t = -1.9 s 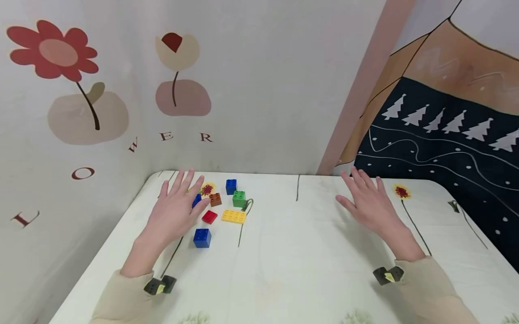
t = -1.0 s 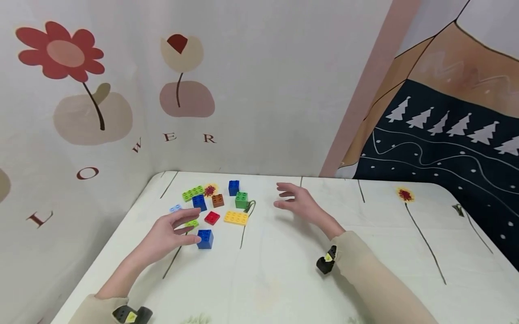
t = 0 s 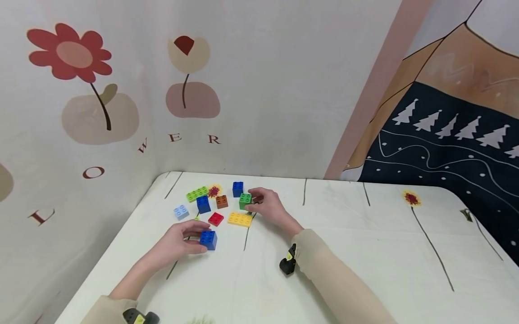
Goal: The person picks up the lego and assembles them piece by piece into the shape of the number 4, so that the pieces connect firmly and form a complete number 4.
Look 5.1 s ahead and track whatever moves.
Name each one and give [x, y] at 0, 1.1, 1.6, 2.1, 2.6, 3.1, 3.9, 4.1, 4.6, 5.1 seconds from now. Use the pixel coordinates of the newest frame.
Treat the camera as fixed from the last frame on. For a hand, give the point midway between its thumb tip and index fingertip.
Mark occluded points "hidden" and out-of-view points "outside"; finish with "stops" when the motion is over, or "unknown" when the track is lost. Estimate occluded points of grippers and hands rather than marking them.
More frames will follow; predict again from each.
blue square brick: [208, 239] [214, 236] [223, 228] [257, 213] [286, 202] [295, 206] [298, 207] stops
green square brick: [246, 201] [268, 209] [286, 213] [295, 215] [297, 216] [296, 219] stops
left hand: [202, 238] [206, 236] [216, 227] [249, 212] [279, 201] [288, 205] [291, 206] stops
right hand: [239, 200] [260, 210] [277, 213] [287, 215] [291, 217] stops

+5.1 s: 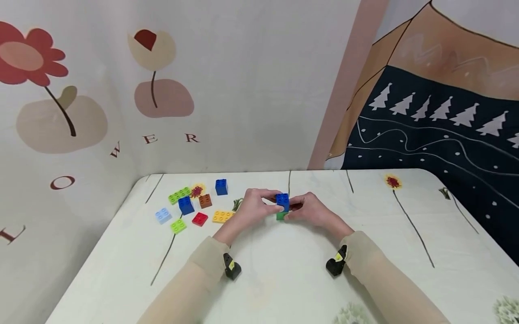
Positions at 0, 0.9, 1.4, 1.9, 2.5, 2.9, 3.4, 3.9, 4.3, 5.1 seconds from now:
long yellow plate: [223, 217] [223, 217] [223, 217] [225, 218] [225, 217] [234, 208] [253, 204] [268, 199] [275, 197] [278, 197]
left hand: [277, 201] [240, 200] [215, 213] [218, 216] [218, 218] [226, 210] [247, 206] [263, 201] [269, 199] [271, 199]
right hand: [277, 212] [277, 213] [276, 206] stops

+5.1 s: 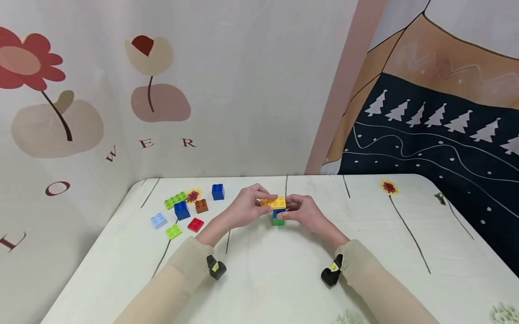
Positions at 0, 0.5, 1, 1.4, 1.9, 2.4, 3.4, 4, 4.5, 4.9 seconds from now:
long lime green plate: [175, 200] [175, 200] [175, 200] [175, 200] [175, 200] [175, 200] [176, 197] [180, 183] [218, 188] [237, 199]
left hand: [268, 204] [267, 205] [253, 199] [209, 202] [167, 204] [160, 199] [166, 199] [172, 185] [210, 191] [231, 202]

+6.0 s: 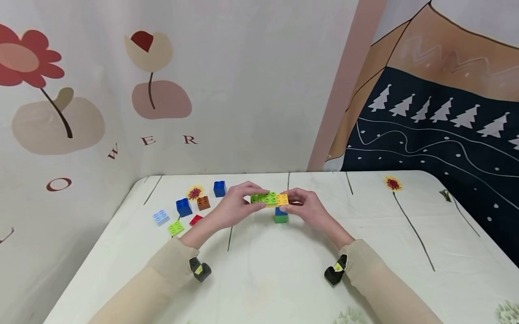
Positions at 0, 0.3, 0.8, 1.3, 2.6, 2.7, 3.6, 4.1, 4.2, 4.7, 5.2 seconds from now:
small red plate: [195, 220] [195, 220] [195, 220] [195, 220] [195, 220] [195, 220] [199, 222] [206, 223] [206, 221] [221, 211] [247, 207]
left hand: [260, 200] [260, 199] [259, 199] [258, 200] [210, 198] [204, 201] [194, 222] [200, 224] [202, 222] [218, 211] [241, 204]

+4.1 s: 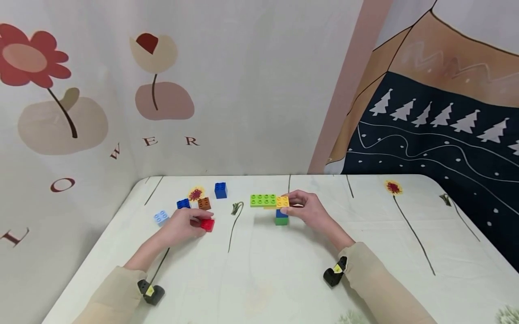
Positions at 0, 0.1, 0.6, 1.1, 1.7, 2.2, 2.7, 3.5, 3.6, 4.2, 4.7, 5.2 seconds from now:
small red plate: [207, 224] [208, 222] [223, 213] [248, 209] [258, 209] [261, 210] [259, 210] stops
left hand: [201, 225] [203, 223] [219, 213] [242, 205] [251, 201] [252, 202] [254, 198] [255, 199] [255, 199] [239, 191] [197, 201] [169, 217]

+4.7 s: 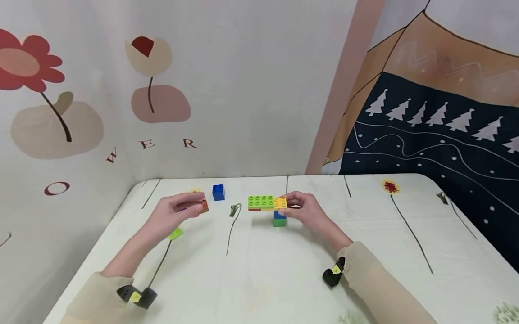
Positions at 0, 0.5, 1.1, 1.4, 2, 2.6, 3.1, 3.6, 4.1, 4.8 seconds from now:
small lime green plate: [176, 234] [176, 234] [174, 232] [176, 231] [183, 231] [215, 212] [245, 198] [269, 194] [279, 196] [282, 200]
left hand: [195, 203] [167, 220] [169, 231] [174, 231] [180, 231] [210, 213] [241, 200] [267, 196] [275, 197] [277, 201]

